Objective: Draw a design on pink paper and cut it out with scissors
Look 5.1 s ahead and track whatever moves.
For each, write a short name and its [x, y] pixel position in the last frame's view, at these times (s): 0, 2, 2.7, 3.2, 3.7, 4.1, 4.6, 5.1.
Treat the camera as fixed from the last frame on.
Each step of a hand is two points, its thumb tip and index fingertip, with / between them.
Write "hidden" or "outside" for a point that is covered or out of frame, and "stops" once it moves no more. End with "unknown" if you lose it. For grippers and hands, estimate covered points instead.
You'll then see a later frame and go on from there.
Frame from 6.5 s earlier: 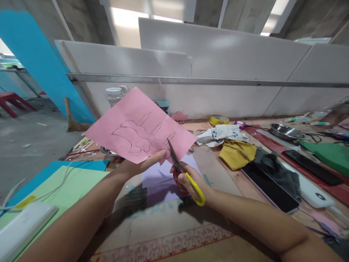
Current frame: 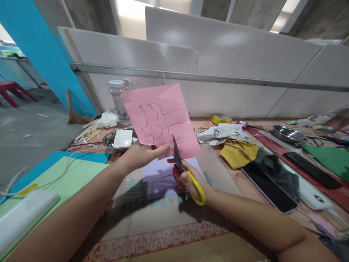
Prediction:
left hand: [166, 147]/[158, 157] [164, 148]/[162, 141] [163, 149]/[161, 145] [163, 148]/[159, 154] unknown

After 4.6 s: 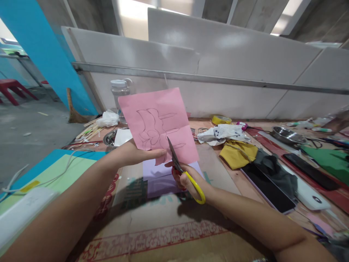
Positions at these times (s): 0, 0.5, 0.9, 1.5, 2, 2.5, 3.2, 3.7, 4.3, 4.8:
pink paper with drawn design: [158, 126] [158, 127] [159, 127] [159, 126] [136, 152] [152, 140] [157, 143] [155, 158] [148, 159] [141, 165]
scissors with yellow and red handles: [182, 172] [183, 172] [182, 172] [185, 162] [178, 168] [183, 157] [184, 157] [180, 163] [174, 165] [173, 169]
left hand: [165, 151]/[159, 159] [165, 151]/[161, 155] [164, 151]/[161, 155] [116, 96]/[135, 105] [127, 133]/[126, 139] [142, 139]/[135, 143] [149, 142]/[144, 143] [144, 142]/[145, 130] [151, 141]/[143, 146] [148, 141]/[137, 147]
right hand: [181, 176]/[167, 170] [180, 176]/[167, 167] [180, 175]/[168, 169] [183, 164]/[170, 161] [171, 179]/[164, 169] [185, 157]/[175, 163] [175, 160]/[176, 160] [170, 167]/[176, 170] [167, 170]/[169, 173] [166, 173]/[166, 177]

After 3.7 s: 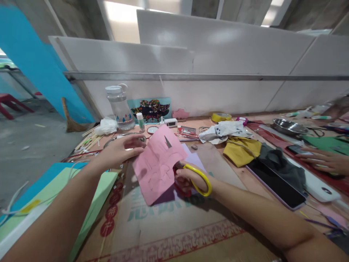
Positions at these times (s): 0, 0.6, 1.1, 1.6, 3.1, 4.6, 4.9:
pink paper with drawn design: [158, 164] [151, 166] [146, 174] [146, 178] [147, 180] stops
scissors with yellow and red handles: [185, 167] [179, 170] [178, 174] stops
left hand: [146, 148]/[145, 135] [153, 147]/[145, 153] [150, 148]/[139, 155] [151, 149]/[139, 156] stops
right hand: [175, 173]/[182, 174] [173, 176]/[174, 178] [172, 180]/[172, 182] [171, 180]/[173, 183] [168, 180]/[177, 187] stops

